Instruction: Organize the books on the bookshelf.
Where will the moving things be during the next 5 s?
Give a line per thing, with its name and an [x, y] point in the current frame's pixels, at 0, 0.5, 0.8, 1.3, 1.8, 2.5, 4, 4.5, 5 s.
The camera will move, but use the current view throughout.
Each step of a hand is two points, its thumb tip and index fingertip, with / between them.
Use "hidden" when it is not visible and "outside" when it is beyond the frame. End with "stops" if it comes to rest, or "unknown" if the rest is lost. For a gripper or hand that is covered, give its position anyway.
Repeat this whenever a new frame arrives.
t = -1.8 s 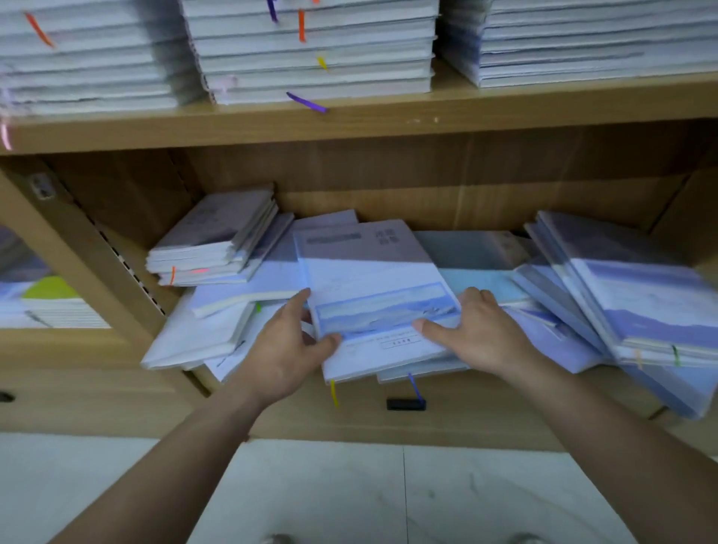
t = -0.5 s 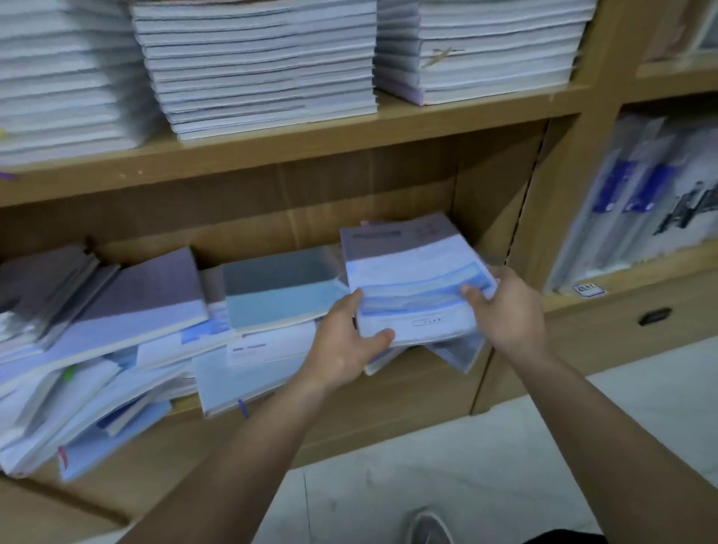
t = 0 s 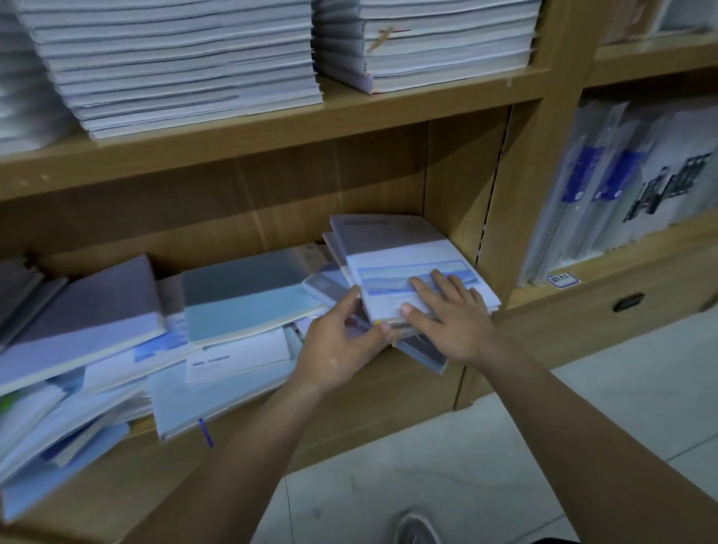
turquoise notebook with tan border: [256, 294] [256, 294] [256, 294] [227, 293] [232, 296] [229, 358] [203, 347] [239, 330] [241, 335]
small notebook with sky pictures: [146, 348] [146, 348] [146, 348] [146, 348] [119, 351] [111, 354] [3, 414] [3, 414] [96, 387]
left hand: [389, 322]/[379, 284] [228, 344]/[228, 329] [167, 376]/[164, 350] [129, 387]/[131, 363] [131, 398]/[136, 362] [128, 388]/[130, 368] [160, 426]/[142, 411] [190, 387]/[189, 372] [107, 419]/[79, 389]
right hand: [403, 307]/[410, 276] [337, 310]/[330, 290] [266, 352]/[279, 326] [205, 350]/[222, 310] [192, 330]/[217, 315] [237, 426]/[241, 387] [258, 355]/[259, 302] [287, 341]/[299, 304] [224, 355]/[239, 329]

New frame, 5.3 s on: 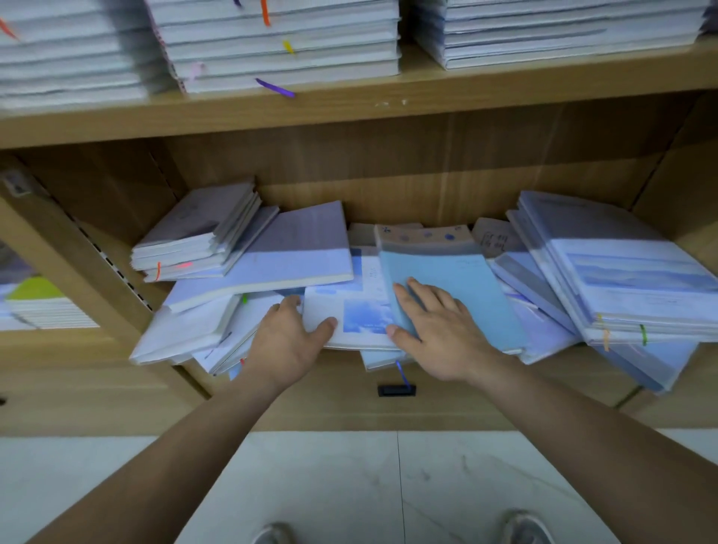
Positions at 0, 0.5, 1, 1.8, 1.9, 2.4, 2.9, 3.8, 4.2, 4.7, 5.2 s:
small notebook with sky pictures: [350, 303] [336, 320] [323, 365] [313, 283] [294, 280] [186, 220] [186, 235] stops
large lavender notebook: [280, 252] [280, 252] [280, 252] [280, 252] [280, 252] [280, 252] [280, 252] [268, 254] [300, 259] [399, 287] [431, 306]
left hand: [332, 319]/[305, 307] [310, 333]/[284, 323] [290, 356]/[276, 344] [270, 302]/[261, 287] [251, 296]/[243, 283] [142, 312]/[144, 306] [179, 342]/[166, 327] [232, 291]/[228, 268] [231, 284]/[233, 266] [266, 306]/[240, 274] [359, 316]/[337, 272]
right hand: [389, 324]/[397, 281] [394, 328]/[397, 285] [390, 322]/[394, 284] [356, 310]/[354, 306] [338, 304]/[331, 301] [207, 205]/[214, 221] [236, 324]/[241, 319] [312, 254]/[321, 268] [364, 258]/[371, 255] [481, 285]/[480, 286] [522, 296]/[516, 285]

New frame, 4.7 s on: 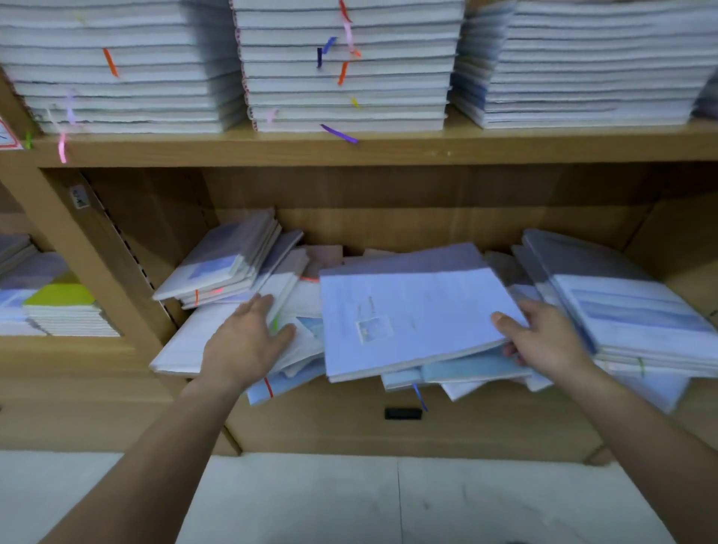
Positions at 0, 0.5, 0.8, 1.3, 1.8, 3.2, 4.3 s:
turquoise notebook with tan border: [471, 368] [471, 368] [471, 368] [471, 368] [471, 368] [471, 368] [495, 326]
large lavender notebook: [417, 312] [458, 330] [458, 325] [459, 331] [463, 331] [648, 303] [639, 287]
left hand: [293, 323]/[268, 291] [381, 337]/[360, 294] [391, 333]/[356, 288] [409, 344]/[346, 334] [402, 355]/[365, 355] [656, 361]/[584, 308] [535, 360]/[517, 327]
right hand: [496, 313]/[494, 314] [533, 326]/[527, 315] [508, 321]/[556, 279] [488, 320]/[517, 279] [500, 335]/[534, 299] [703, 345]/[697, 334] [609, 351]/[614, 299]

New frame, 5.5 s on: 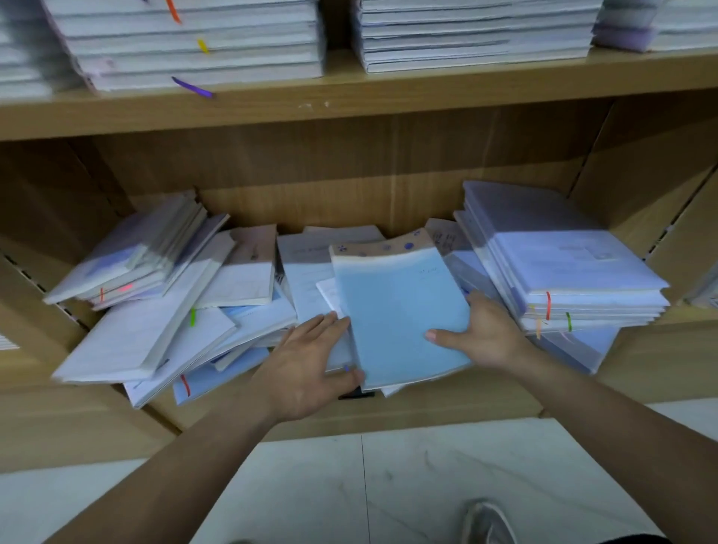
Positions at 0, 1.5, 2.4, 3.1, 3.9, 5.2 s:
turquoise notebook with tan border: [398, 308] [455, 274] [362, 253] [339, 289] [378, 292] [378, 292]
white notebook with sunset photos: [330, 295] [379, 319] [244, 326] [218, 311] [221, 237] [132, 243]
left hand: [362, 368]/[346, 309] [370, 326]/[369, 296] [176, 324]/[177, 316] [148, 323]/[129, 296] [91, 322]/[95, 314] [401, 285]/[399, 276]
right hand: [422, 336]/[437, 313] [491, 284]/[509, 285] [397, 265]/[391, 261] [360, 302]/[375, 273] [200, 246]/[198, 252] [495, 282]/[494, 260]

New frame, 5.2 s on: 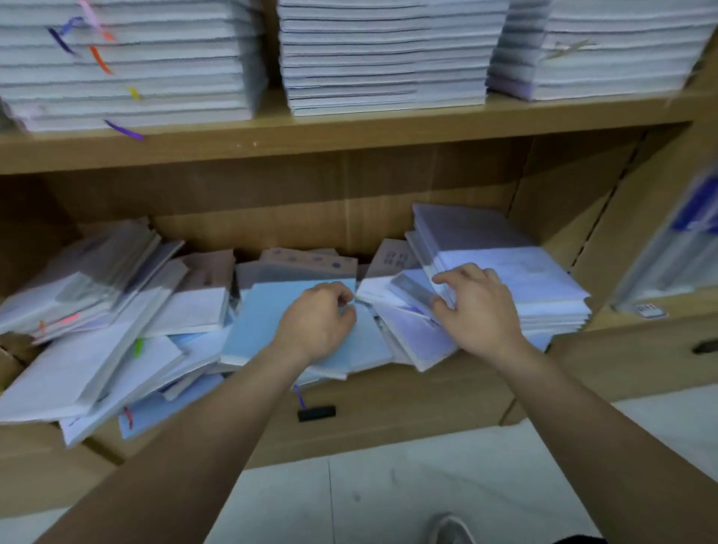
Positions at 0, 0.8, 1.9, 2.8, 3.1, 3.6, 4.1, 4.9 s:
white notebook with Chinese calligraphy: [390, 273] [394, 266] [274, 304] [65, 271] stops
white grid-cover notebooks: [84, 359] [84, 359] [84, 359] [84, 359] [84, 359] [64, 354] [85, 345] [130, 348]
left hand: [350, 305]/[349, 296] [385, 274]/[364, 282] [226, 321]/[221, 320] [18, 414]/[13, 398] [24, 403]/[23, 385] [44, 371]/[69, 363] [91, 340]/[105, 321] [115, 346]/[112, 321]
right hand: [436, 298]/[436, 278] [440, 334]/[443, 306] [356, 319]/[363, 317] [45, 259]/[84, 266] [139, 349]/[137, 354] [60, 375]/[108, 379] [101, 362]/[126, 348] [133, 356]/[171, 345]

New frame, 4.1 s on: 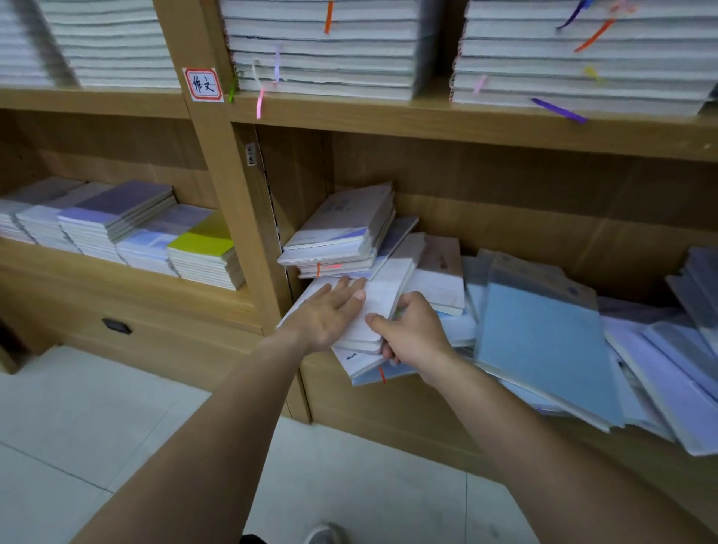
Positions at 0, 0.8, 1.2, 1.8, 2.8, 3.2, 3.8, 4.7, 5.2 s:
white grid-cover notebooks: [359, 294] [390, 309] [427, 316] [470, 325] [559, 330] [581, 346] [587, 346] [604, 346] [604, 346]
white notebook with green photos: [357, 359] [357, 359] [357, 359] [398, 386] [422, 381] [429, 385] [433, 387] [425, 383] [390, 392]
left hand: [364, 291]/[363, 276] [375, 302]/[366, 277] [375, 301]/[359, 277] [382, 324]/[366, 297] [396, 346]/[367, 308] [400, 350]/[375, 310] [398, 344]/[377, 312] [384, 341]/[366, 309] [349, 346]/[333, 319]
right hand: [369, 314]/[387, 308] [405, 320]/[424, 319] [477, 306]/[467, 291] [541, 321]/[523, 307] [638, 354]/[645, 342] [672, 372]/[673, 358] [608, 365]/[604, 346] [447, 330]/[448, 307] [412, 376]/[442, 364]

